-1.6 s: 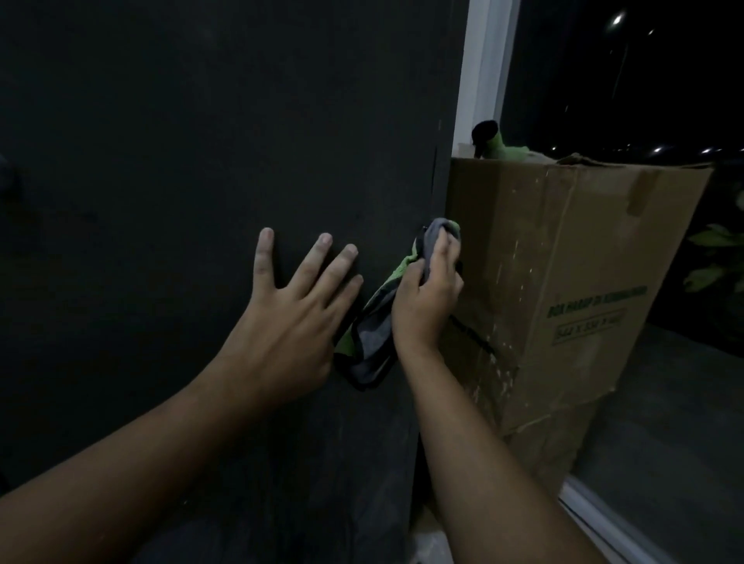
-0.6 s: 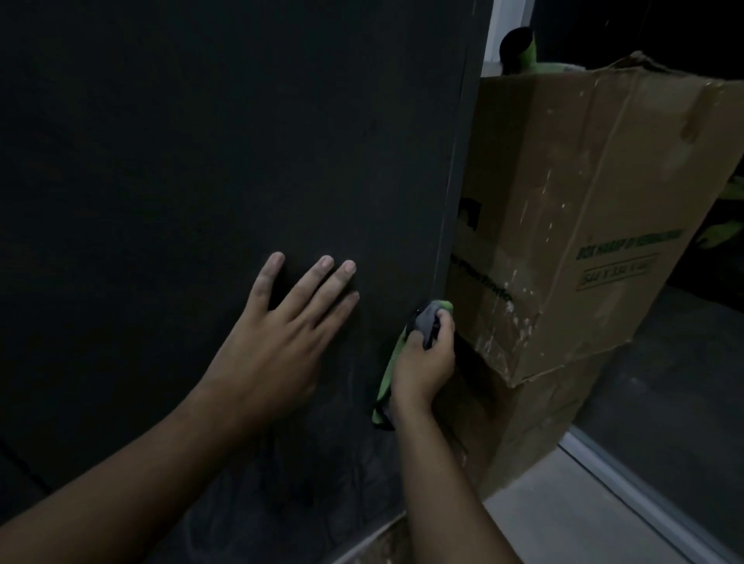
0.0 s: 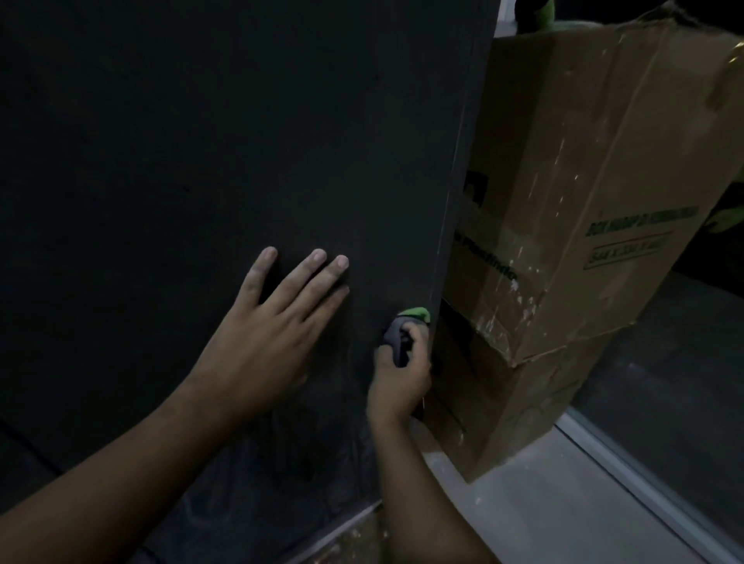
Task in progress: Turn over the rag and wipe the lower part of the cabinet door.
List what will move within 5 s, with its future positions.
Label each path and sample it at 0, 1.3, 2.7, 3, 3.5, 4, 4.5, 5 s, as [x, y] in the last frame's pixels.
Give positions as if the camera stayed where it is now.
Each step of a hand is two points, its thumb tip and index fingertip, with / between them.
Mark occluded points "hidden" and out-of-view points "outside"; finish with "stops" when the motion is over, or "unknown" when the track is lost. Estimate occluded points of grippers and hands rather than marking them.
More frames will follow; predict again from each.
grey and green rag: [403, 329] [285, 404] outside outside outside outside hidden outside
left hand: [304, 337]/[334, 278] [31, 553]/[70, 435] outside outside outside outside unknown
right hand: [383, 347]/[399, 323] [277, 415]/[274, 392] outside outside outside outside outside outside

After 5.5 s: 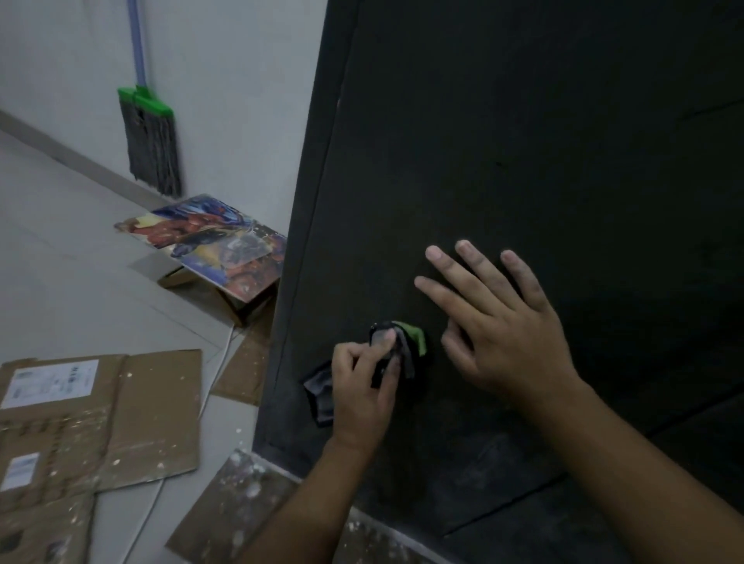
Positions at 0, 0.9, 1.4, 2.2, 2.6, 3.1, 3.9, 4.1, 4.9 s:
grey and green rag: [384, 355] [529, 403] [567, 410] [603, 442] [558, 420] [447, 381] [331, 371] [354, 362] [292, 366]
left hand: [390, 355]/[384, 327] [534, 402]/[558, 379] [558, 406]/[569, 379] [593, 443]/[611, 419] [524, 416]/[570, 396] [433, 351]/[409, 318] [325, 356]/[310, 347] [355, 351]/[327, 334] [291, 359]/[274, 347]
right hand: [453, 315]/[429, 269] [619, 449]/[634, 388] [645, 462]/[703, 419] [644, 478]/[706, 430] [634, 481]/[695, 430] [567, 457]/[613, 413] [509, 438]/[555, 395] [475, 432]/[494, 380] [443, 392]/[465, 355]

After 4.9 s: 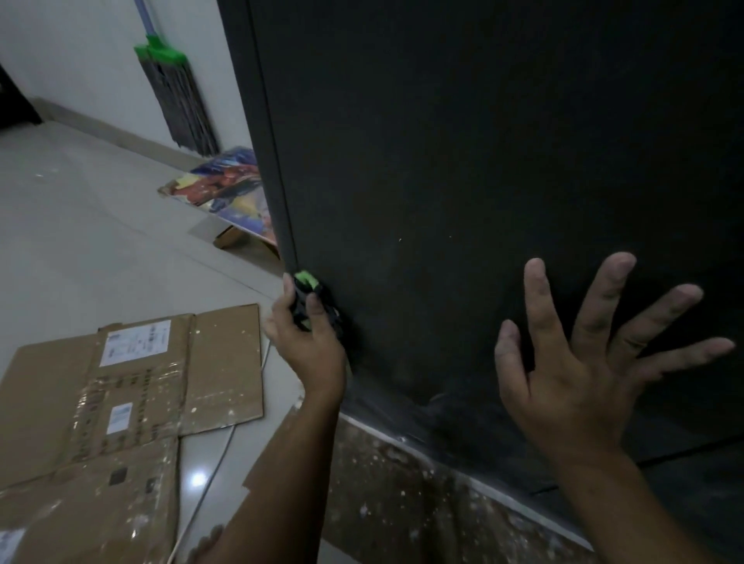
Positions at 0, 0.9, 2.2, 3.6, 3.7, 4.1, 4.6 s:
grey and green rag: [314, 305] [366, 371] [519, 395] outside outside outside outside
left hand: [310, 295]/[291, 283] [363, 362]/[353, 349] [564, 395]/[546, 368] outside outside outside outside
right hand: [514, 319]/[546, 254] [508, 324]/[542, 251] [742, 427]/[743, 335] outside outside outside outside

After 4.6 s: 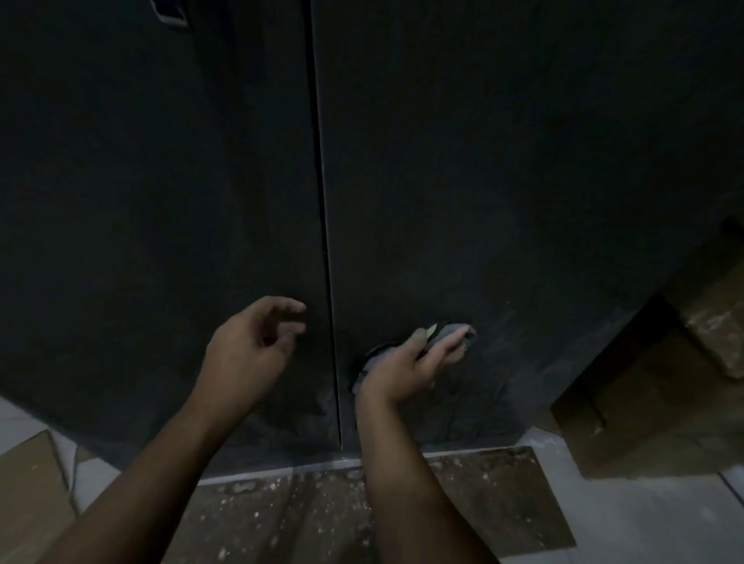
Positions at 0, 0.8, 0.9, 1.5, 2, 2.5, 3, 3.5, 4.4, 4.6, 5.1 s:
grey and green rag: [421, 347] [282, 269] [293, 249] [248, 255] [192, 299] [60, 277] outside [138, 368] outside [17, 357] [142, 425]
left hand: [291, 333]/[304, 309] [167, 353]/[146, 290] [158, 348]/[131, 286] [119, 349]/[70, 287] [1, 337]/outside outside outside outside outside outside [111, 406]/[138, 420]
right hand: [425, 330]/[465, 321] [300, 271]/[256, 242] [302, 248]/[275, 213] [240, 267]/[215, 239] [203, 281]/[158, 266] [66, 265]/outside outside [163, 368]/[99, 365] outside [31, 350]/outside [195, 442]/[126, 409]

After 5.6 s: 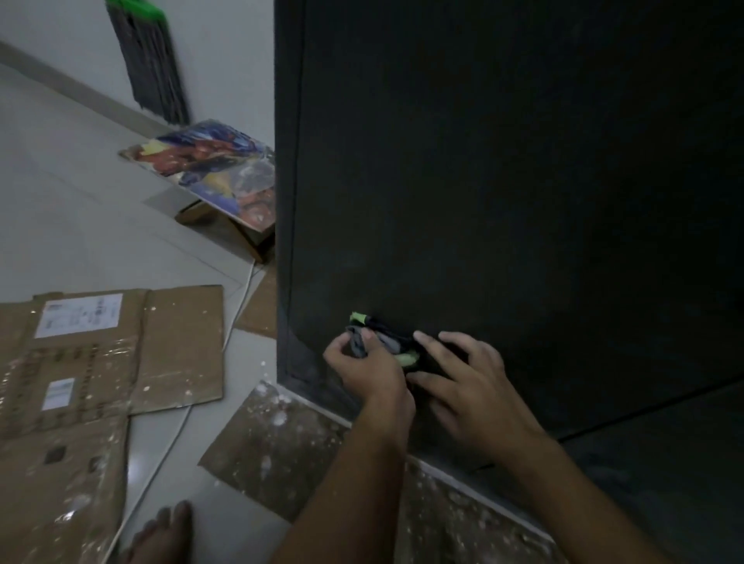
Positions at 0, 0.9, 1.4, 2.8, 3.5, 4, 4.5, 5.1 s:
grey and green rag: [379, 342] [300, 363] [276, 311] [311, 399] [335, 392] [312, 383] [389, 399] [364, 414]
left hand: [361, 332]/[350, 338] [275, 351]/[285, 351] [286, 294]/[269, 283] [290, 392]/[287, 381] [328, 385]/[309, 374] [311, 385]/[298, 379] [397, 402]/[385, 389] [369, 421]/[358, 410]
right hand: [434, 407]/[413, 381] [404, 416]/[382, 358] [348, 354]/[337, 299] [369, 369]/[352, 334] [393, 389]/[375, 346] [429, 373]/[396, 332] [468, 379]/[455, 345] [467, 380]/[442, 353]

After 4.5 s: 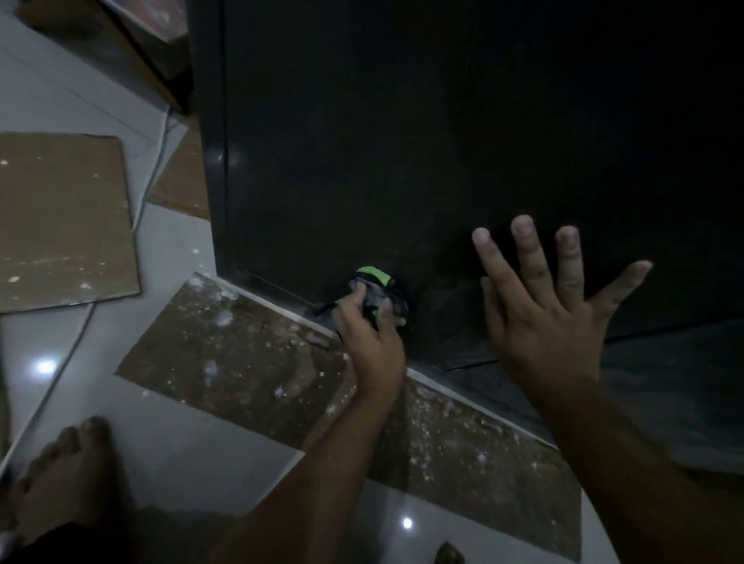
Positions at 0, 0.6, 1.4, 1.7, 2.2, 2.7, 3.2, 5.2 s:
grey and green rag: [372, 297] [335, 313] [365, 341] [375, 350] [426, 315] [348, 256] [500, 336] [398, 351]
left hand: [383, 301]/[367, 285] [340, 322]/[326, 310] unknown
right hand: [496, 272]/[493, 222] [491, 274]/[470, 234] [495, 282]/[471, 240] [497, 283]/[469, 243] [571, 340]/[570, 285] [617, 353]/[682, 275] [582, 362]/[635, 283] [498, 380]/[570, 334]

